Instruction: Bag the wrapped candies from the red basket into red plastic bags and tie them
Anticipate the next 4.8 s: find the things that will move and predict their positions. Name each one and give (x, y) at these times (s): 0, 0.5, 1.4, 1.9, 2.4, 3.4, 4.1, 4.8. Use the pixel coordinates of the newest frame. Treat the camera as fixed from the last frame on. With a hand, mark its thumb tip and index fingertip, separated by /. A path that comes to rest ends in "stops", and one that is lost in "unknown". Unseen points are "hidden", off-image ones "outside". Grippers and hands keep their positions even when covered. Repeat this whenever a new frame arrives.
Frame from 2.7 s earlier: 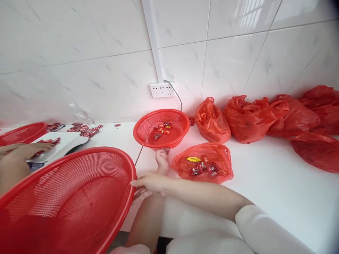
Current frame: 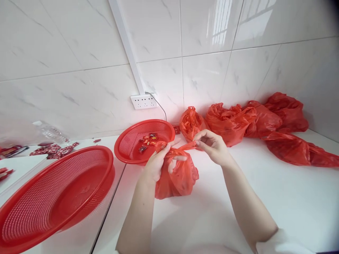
red plastic bag: (176, 174) (180, 169) (177, 180) (183, 167) (197, 166) (298, 163) stops
red plastic bag: hidden hidden hidden hidden hidden hidden (202, 115) (185, 158)
left hand: (171, 144)/(179, 142) (186, 163)/(187, 157) (175, 155)/(176, 149) (172, 153)/(178, 160) (169, 158)/(170, 164) (175, 167)/(174, 164) (177, 170)/(177, 167) (174, 147)/(171, 141)
right hand: (195, 144)/(195, 144) (187, 157)/(180, 143) (179, 157)/(178, 162) (191, 133)/(196, 143) (203, 133)/(210, 140) (242, 134)/(236, 131) (201, 117)/(201, 114) (181, 174)/(181, 178)

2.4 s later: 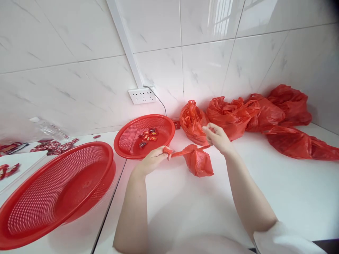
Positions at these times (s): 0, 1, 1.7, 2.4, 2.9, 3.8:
red plastic bag: (198, 160) (299, 157) stops
red plastic bag: hidden hidden (202, 109) (186, 153) (190, 151) (188, 150)
left hand: (169, 153)/(170, 159) (175, 162)/(174, 159) (177, 164)/(177, 161) (174, 142)/(170, 136) (182, 150)/(179, 135) (188, 162)/(187, 167)
right hand: (204, 128)/(211, 134) (243, 128)/(237, 125) (202, 111)/(201, 108) (181, 169)/(182, 172) (198, 155)/(199, 158) (193, 136)/(196, 148)

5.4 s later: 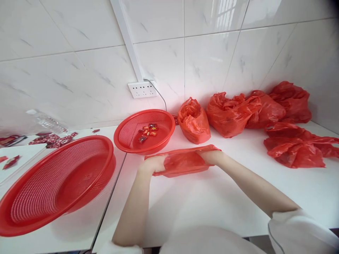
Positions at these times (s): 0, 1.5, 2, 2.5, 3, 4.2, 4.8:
red plastic basket: (145, 132) (144, 131) (150, 119) (158, 119) (139, 117) (159, 118) (155, 118)
red plastic bag: (184, 162) (183, 172) stops
yellow wrapped candy: hidden (151, 131) (177, 144) (182, 149) (182, 145) hidden hidden
left hand: (171, 170)/(170, 167) (156, 150)/(158, 147) (164, 155)/(165, 151) (168, 156)/(168, 152) (162, 154)/(163, 149) (173, 159)/(172, 152) (169, 157)/(166, 148)
right hand: (190, 152)/(190, 153) (183, 161)/(174, 155) (185, 149)/(178, 148) (184, 149)/(177, 152) (181, 148)/(176, 143) (173, 154)/(170, 146) (176, 151)/(172, 147)

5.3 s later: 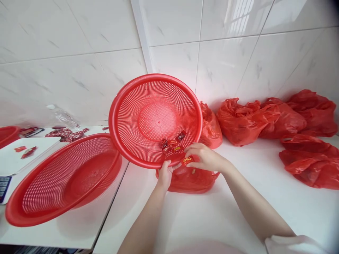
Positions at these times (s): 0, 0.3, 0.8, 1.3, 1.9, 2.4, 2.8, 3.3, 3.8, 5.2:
red plastic basket: (156, 121) (164, 120) (164, 119) (170, 119) (183, 119) (176, 119) (159, 117) (160, 116) (160, 116) (183, 119)
red candy with gold lettering: (188, 160) (191, 175) (191, 175) (191, 175) (191, 175) (191, 175) (191, 175) (191, 175) (191, 175) hidden
orange-red wrapped candy: hidden hidden (178, 143) (178, 143) (184, 144) (183, 161) (184, 163) (183, 172) stops
dark red wrapped candy: (164, 144) (164, 144) (164, 144) (164, 144) (164, 144) (164, 144) (164, 144) (164, 144) (164, 144) (180, 151)
left hand: (171, 159)/(174, 154) (175, 161)/(176, 154) (176, 161)/(176, 155) (177, 161)/(178, 154) (182, 164)/(182, 156) (177, 162)/(178, 157) (170, 158)/(171, 152) (170, 158)/(170, 151) (169, 158)/(171, 153) (178, 164)/(179, 158)
right hand: (187, 166)/(187, 161) (185, 160)/(180, 151) (187, 164)/(182, 160) (186, 161)/(182, 161) (181, 161)/(177, 149) (182, 168)/(179, 161) (188, 162)/(184, 163) (186, 167)/(183, 161) (180, 160)/(183, 163) (182, 160)/(176, 148)

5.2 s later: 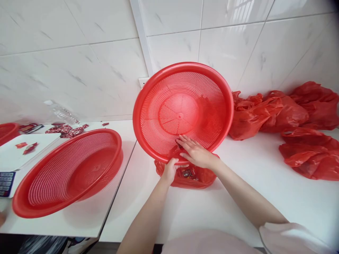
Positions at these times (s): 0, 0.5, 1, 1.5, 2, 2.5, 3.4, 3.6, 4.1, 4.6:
red plastic basket: (183, 113) (156, 112) (158, 108) (173, 104) (153, 119) (150, 124) (151, 129) stops
dark red wrapped candy: (180, 145) (190, 160) hidden hidden hidden hidden hidden hidden hidden hidden
left hand: (178, 158)/(179, 152) (165, 152)/(168, 151) (160, 152)/(164, 151) (134, 148)/(140, 144) (146, 146)/(146, 146) (149, 145)/(149, 148) (183, 155)/(183, 158) (185, 157)/(184, 160) (177, 159)/(174, 165) (175, 162)/(178, 160)
right hand: (182, 154)/(176, 142) (188, 155)/(187, 158) (195, 138)/(191, 133) (203, 130)/(203, 128) (193, 151)/(192, 150) (198, 164)/(195, 168) (187, 157)/(183, 157) (187, 160)/(184, 160) (191, 179)/(189, 172) (189, 157)/(186, 156)

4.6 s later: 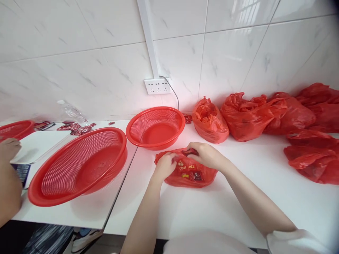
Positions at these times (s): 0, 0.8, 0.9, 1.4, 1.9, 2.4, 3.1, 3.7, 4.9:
orange-red wrapped candy: hidden hidden hidden hidden hidden hidden (186, 158) (190, 164) (192, 167)
dark red wrapped candy: hidden (184, 158) (180, 154) (181, 151) (181, 152) (177, 158) hidden hidden hidden
left hand: (178, 160)/(181, 158) (187, 158)/(186, 161) (184, 156)/(184, 157) (179, 153)/(178, 146) (184, 154)/(181, 145) (183, 151)/(179, 158) (191, 161)/(190, 165) (190, 167)/(190, 169) (189, 166)/(192, 166)
right hand: (191, 156)/(189, 155) (195, 159)/(194, 165) (195, 160)/(194, 165) (192, 164)/(191, 167) (192, 166)/(190, 166) (192, 165)/(193, 167) (193, 164)/(194, 167) (193, 168)/(191, 164) (194, 168)/(192, 166)

